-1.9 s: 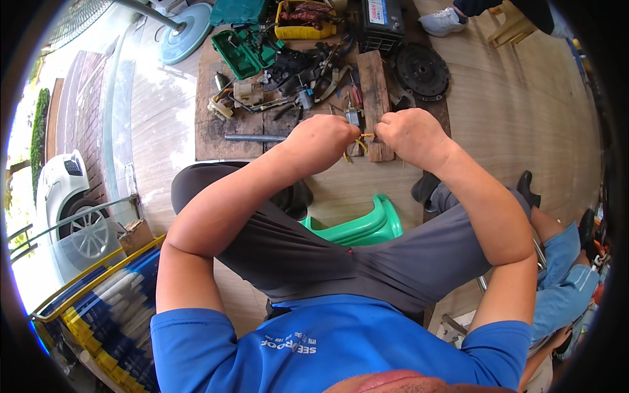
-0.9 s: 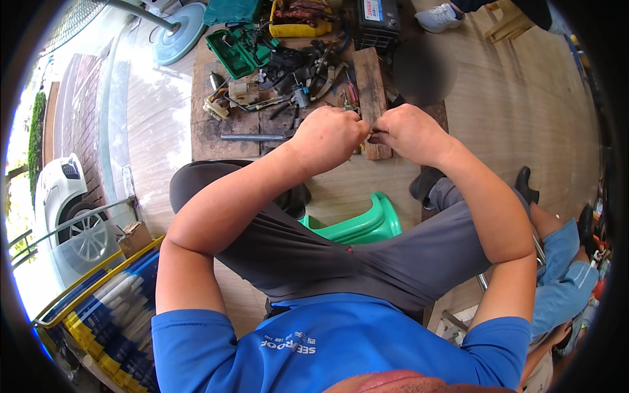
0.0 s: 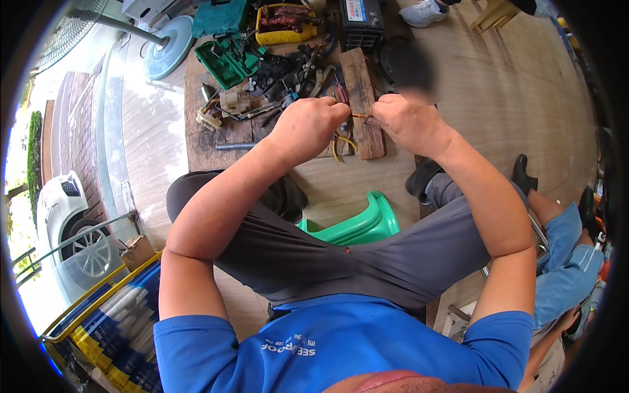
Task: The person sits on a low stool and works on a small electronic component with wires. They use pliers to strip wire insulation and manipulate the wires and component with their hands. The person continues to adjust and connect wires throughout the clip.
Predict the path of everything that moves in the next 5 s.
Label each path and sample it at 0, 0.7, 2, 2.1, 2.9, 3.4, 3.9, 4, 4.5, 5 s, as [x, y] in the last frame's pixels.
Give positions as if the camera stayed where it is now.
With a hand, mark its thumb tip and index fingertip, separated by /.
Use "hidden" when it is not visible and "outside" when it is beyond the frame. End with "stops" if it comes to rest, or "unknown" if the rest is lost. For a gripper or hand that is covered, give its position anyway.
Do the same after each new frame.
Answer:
short wire piece with exposed copper strands: [361, 116] [368, 102] [366, 98] [367, 100] [367, 101] [371, 107] [366, 93] [370, 102] [359, 84] [368, 83]
left hand: [326, 125]/[339, 117] [354, 109]/[358, 105] [356, 107]/[361, 101] [356, 106]/[362, 102] [356, 108]/[358, 100] [355, 109]/[360, 104] [345, 105]/[348, 99] [348, 117]/[352, 112] [353, 88]/[349, 83] [360, 89]/[361, 89]
right hand: [378, 119]/[383, 118] [377, 112]/[374, 93] [381, 93]/[376, 86] [381, 92]/[377, 86] [382, 105]/[381, 98] [374, 107]/[368, 104] [373, 99]/[370, 93] [377, 101]/[374, 94] [364, 94]/[358, 98] [372, 82]/[370, 88]

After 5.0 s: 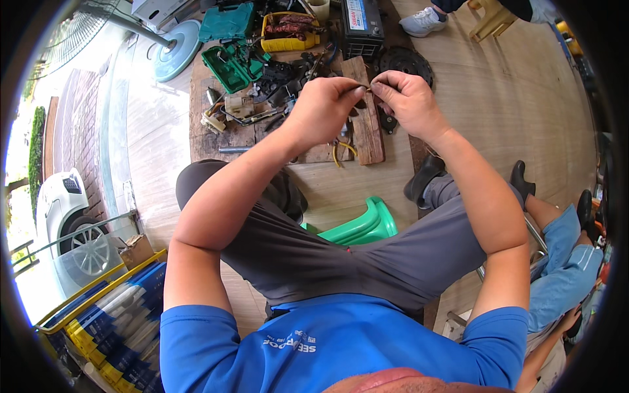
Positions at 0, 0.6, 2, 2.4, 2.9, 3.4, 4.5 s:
left hand: [359, 92]/[360, 93] [361, 104]/[356, 103] [369, 107]/[363, 106] [366, 106]/[363, 107] [372, 104]/[372, 103] [364, 105]/[366, 97] [361, 88]/[362, 88]
right hand: [371, 86]/[369, 92] [372, 81]/[366, 90] [375, 83]/[371, 89] [373, 86]/[369, 89] [377, 83]/[370, 88] [377, 83]/[371, 92] [363, 106]/[356, 110]

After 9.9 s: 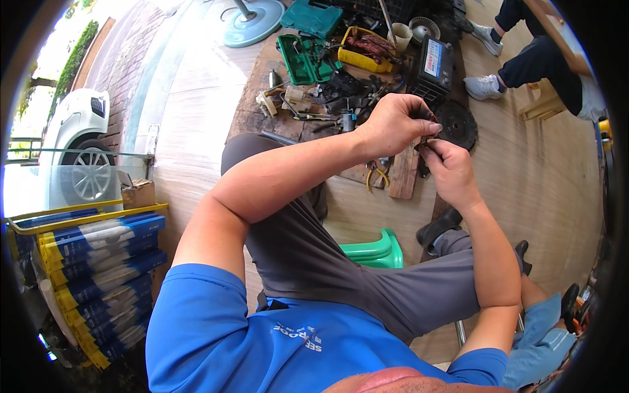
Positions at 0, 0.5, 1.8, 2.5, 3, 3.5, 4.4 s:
short wire piece with exposed copper strands: [427, 139] [429, 138] [428, 140] [422, 132] [431, 124] [433, 134] [434, 136]
left hand: [437, 127]/[431, 126] [435, 129]/[433, 126] [433, 131]/[432, 128] [432, 122]/[422, 121] [427, 105]/[425, 107] [429, 113]/[436, 109] [430, 120]/[428, 122]
right hand: [424, 150]/[420, 147] [426, 148]/[421, 147] [421, 155]/[423, 152] [431, 154]/[435, 150] [457, 129]/[445, 134] [433, 144]/[427, 148] [436, 148]/[441, 154]

